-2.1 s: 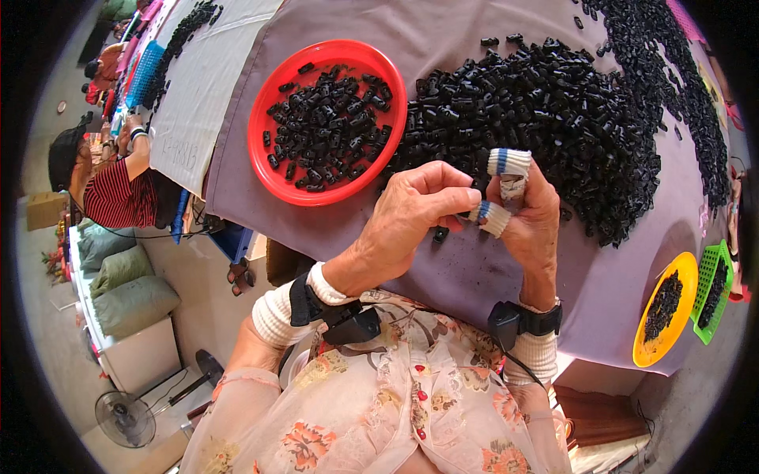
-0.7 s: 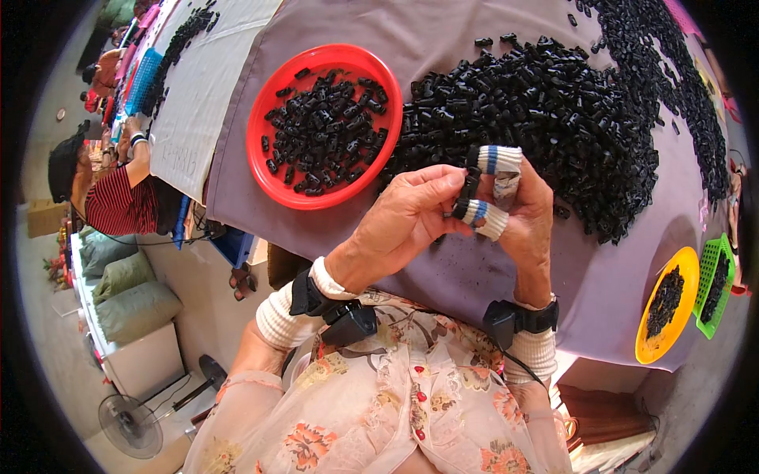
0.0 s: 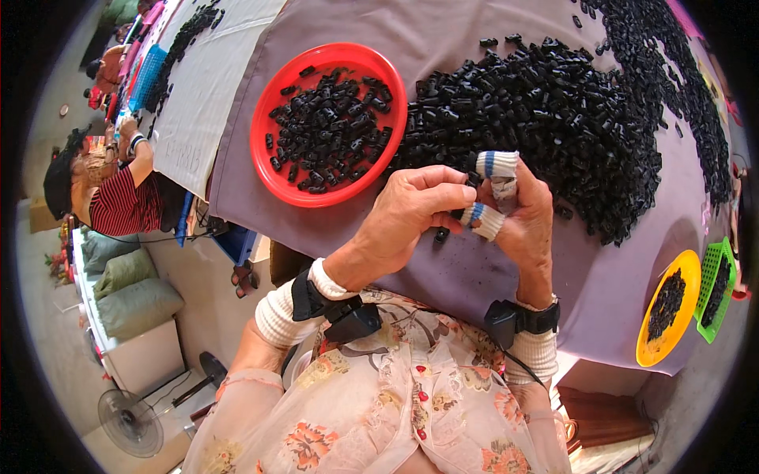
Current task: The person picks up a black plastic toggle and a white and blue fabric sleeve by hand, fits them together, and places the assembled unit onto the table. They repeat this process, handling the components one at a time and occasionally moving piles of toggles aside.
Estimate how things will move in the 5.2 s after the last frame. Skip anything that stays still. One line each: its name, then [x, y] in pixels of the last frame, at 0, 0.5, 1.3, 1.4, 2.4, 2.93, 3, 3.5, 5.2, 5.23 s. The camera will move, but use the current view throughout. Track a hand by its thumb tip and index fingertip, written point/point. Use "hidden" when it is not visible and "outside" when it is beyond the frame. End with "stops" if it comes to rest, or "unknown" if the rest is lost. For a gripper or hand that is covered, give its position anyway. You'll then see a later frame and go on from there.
black plastic toggle: [470, 186] [460, 180] [348, 121] [334, 113] hidden hidden hidden hidden hidden hidden
black plastic toggle: hidden hidden hidden hidden hidden [482, 170] [483, 173] [490, 183] [480, 191] [480, 191]
small cloth-wrapped trimming blade: [503, 188] [496, 186] hidden hidden [542, 177] [531, 179] [532, 181] [539, 190] [502, 193] [503, 193]
left hand: [462, 188]/[473, 185] [445, 175]/[457, 177] [333, 122]/[356, 117] [326, 120]/[347, 111] [446, 120]/[438, 105] [470, 180]/[474, 151] [470, 181]/[476, 150] [483, 202]/[486, 174] [465, 172]/[490, 167] [465, 173]/[490, 169]
right hand: [463, 211]/[480, 169] [460, 208]/[474, 167] [502, 182]/[508, 167] [501, 183]/[507, 168] [513, 185]/[517, 167] [496, 189]/[500, 165] [498, 191]/[503, 163] [497, 203]/[507, 172] [459, 231]/[487, 199] [459, 232]/[487, 200]

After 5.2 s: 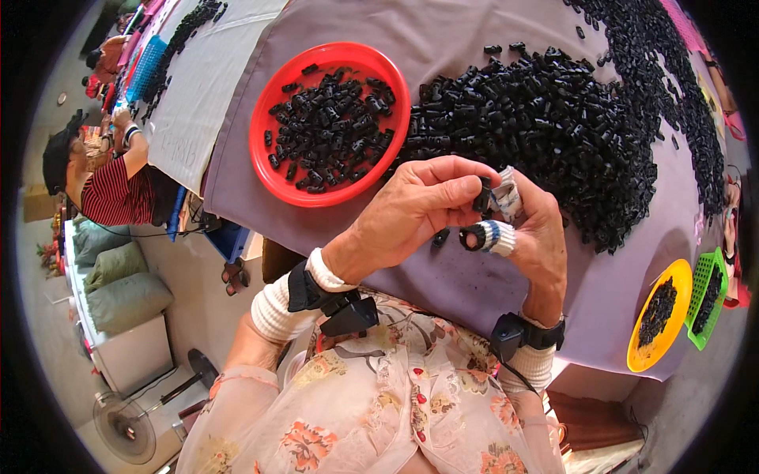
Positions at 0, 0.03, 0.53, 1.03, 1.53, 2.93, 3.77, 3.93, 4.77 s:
black plastic toggle: [483, 197] [483, 197] [483, 202] [477, 205] [475, 213] [479, 195] [476, 203] stops
small cloth-wrapped trimming blade: [504, 199] [504, 199] [502, 202] [493, 206] [491, 213] [518, 189] [496, 204] [497, 204] [491, 210]
left hand: [470, 178]/[493, 174] [470, 179]/[494, 175] [474, 183]/[494, 181] [469, 188]/[489, 186] [470, 197]/[486, 194] [462, 181]/[482, 181] [465, 185]/[486, 181] stops
right hand: [461, 235]/[488, 205] [461, 236]/[488, 206] [457, 237]/[484, 205] [454, 226]/[483, 208] [454, 227]/[469, 206] [494, 196]/[499, 193] [457, 228]/[482, 207] [459, 224]/[481, 206] [454, 226]/[474, 212]

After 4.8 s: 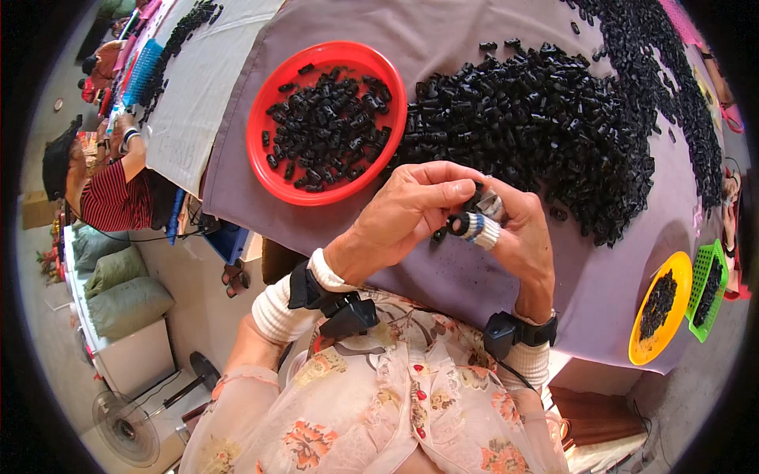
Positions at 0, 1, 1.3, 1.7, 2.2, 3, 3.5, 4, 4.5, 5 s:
black plastic toggle: [473, 198] [476, 193] [480, 188] [471, 189] [472, 192] [476, 191] [481, 177] [474, 173] [474, 177] [472, 190]
small cloth-wrapped trimming blade: [489, 205] [501, 196] [504, 192] [492, 194] [492, 195] [491, 199] [504, 186] hidden hidden hidden
left hand: [462, 182]/[480, 179] [470, 196]/[482, 182] [468, 185]/[484, 175] [459, 173]/[481, 170] [461, 177]/[481, 175] [463, 179]/[483, 174] [465, 177]/[478, 165] [463, 173]/[475, 161] [460, 178]/[480, 165] [456, 168]/[473, 172]
right hand: [452, 221]/[472, 207] [460, 212]/[482, 197] [461, 207]/[484, 193] [453, 212]/[481, 197] [453, 215]/[480, 198] [454, 217]/[475, 200] [466, 202]/[481, 191] [478, 182]/[483, 182] [472, 187]/[480, 183] [472, 207]/[487, 188]

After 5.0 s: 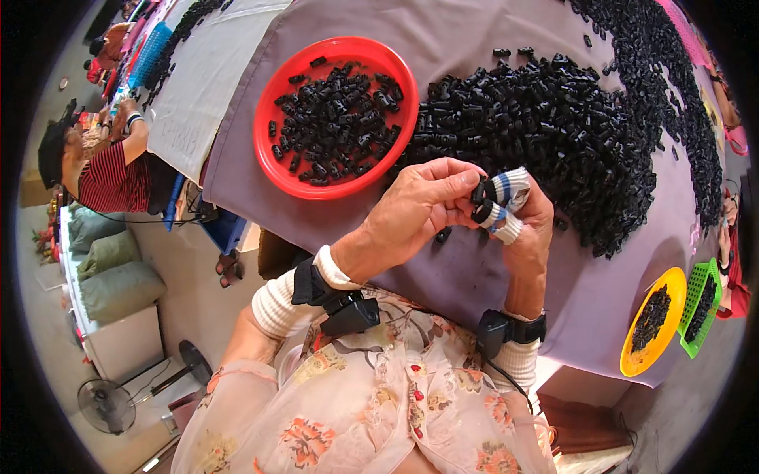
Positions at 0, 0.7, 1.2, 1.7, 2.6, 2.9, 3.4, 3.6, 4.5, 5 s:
black plastic toggle: [479, 193] [482, 190] [424, 164] hidden hidden hidden hidden hidden hidden hidden
black plastic toggle: hidden hidden hidden hidden [421, 148] [461, 187] [468, 194] [470, 190] [337, 122] [343, 127]
left hand: [466, 171]/[482, 176] [474, 191]/[486, 177] [419, 172]/[428, 153] [334, 128]/[330, 115] [416, 158]/[413, 140] [454, 202]/[453, 173] [460, 205]/[460, 186] [454, 185]/[457, 185] [347, 127]/[342, 114] [353, 125]/[347, 116]
right hand: [478, 210]/[494, 192] [477, 209]/[497, 192] [484, 205]/[495, 190] [488, 207]/[494, 191] [486, 207]/[493, 191] [481, 211]/[485, 185] [484, 205]/[484, 192] [488, 200]/[488, 189] stops

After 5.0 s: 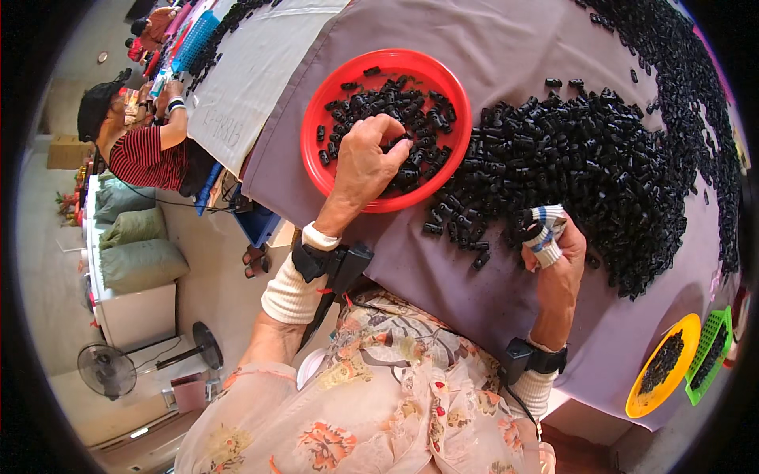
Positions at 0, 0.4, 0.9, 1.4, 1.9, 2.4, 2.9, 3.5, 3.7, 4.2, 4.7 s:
black plastic toggle: hidden hidden hidden hidden hidden [525, 190] [533, 217] [531, 213] stops
small cloth-wrapped trimming blade: hidden hidden hidden hidden hidden hidden [567, 237] [558, 233] [556, 234] stops
left hand: [404, 141]/[400, 131] [389, 132]/[401, 126] [374, 121]/[374, 114] [500, 176]/[497, 166] [518, 178]/[519, 165] [519, 194]/[516, 181] [522, 223]/[532, 200] [523, 220]/[533, 205] [525, 211]/[532, 200] [524, 225]/[534, 203] [520, 209]/[531, 198]
right hand: [532, 234]/[534, 226] [530, 235]/[534, 224] [549, 230]/[548, 225] [568, 239]/[571, 231] [564, 238]/[565, 228] [559, 232]/[563, 219] [535, 244]/[543, 224] [514, 246]/[538, 217] [514, 242]/[539, 216] [514, 242]/[543, 211] [513, 238]/[542, 208]

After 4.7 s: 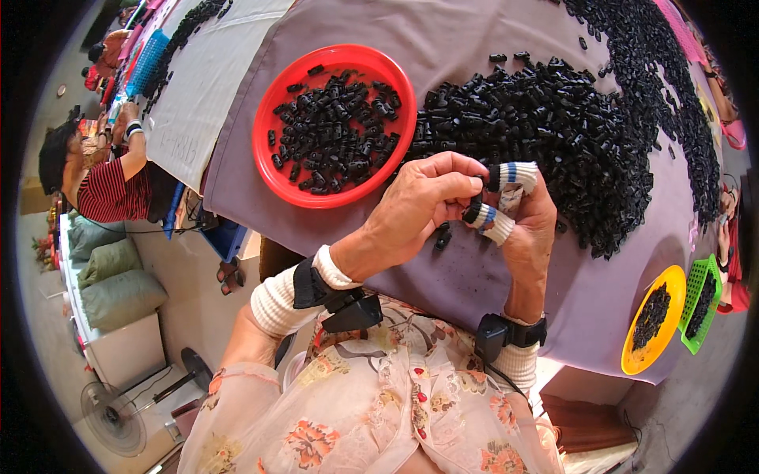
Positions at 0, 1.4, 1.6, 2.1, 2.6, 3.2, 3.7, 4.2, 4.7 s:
black plastic toggle: [486, 181] [478, 191] [477, 193] [476, 200] [475, 202] [473, 204] [474, 204] [477, 200] [478, 196]
small cloth-wrapped trimming blade: [510, 199] [498, 194] [496, 196] [491, 204] [493, 206] [490, 208] [491, 207] [488, 210] [507, 206]
left hand: [471, 183]/[482, 171] [466, 181]/[485, 172] [467, 181]/[485, 175] [468, 189]/[485, 184] [467, 191]/[483, 184] [465, 195]/[480, 187] [467, 195]/[483, 186] [469, 194]/[484, 185] [472, 192]/[485, 178]
right hand: [470, 213]/[495, 179] [459, 216]/[483, 201] [459, 217]/[482, 202] [458, 219]/[472, 206] [453, 224]/[478, 211] [450, 227]/[477, 216] [453, 224]/[481, 214] [452, 223]/[475, 212] [463, 218]/[490, 205]

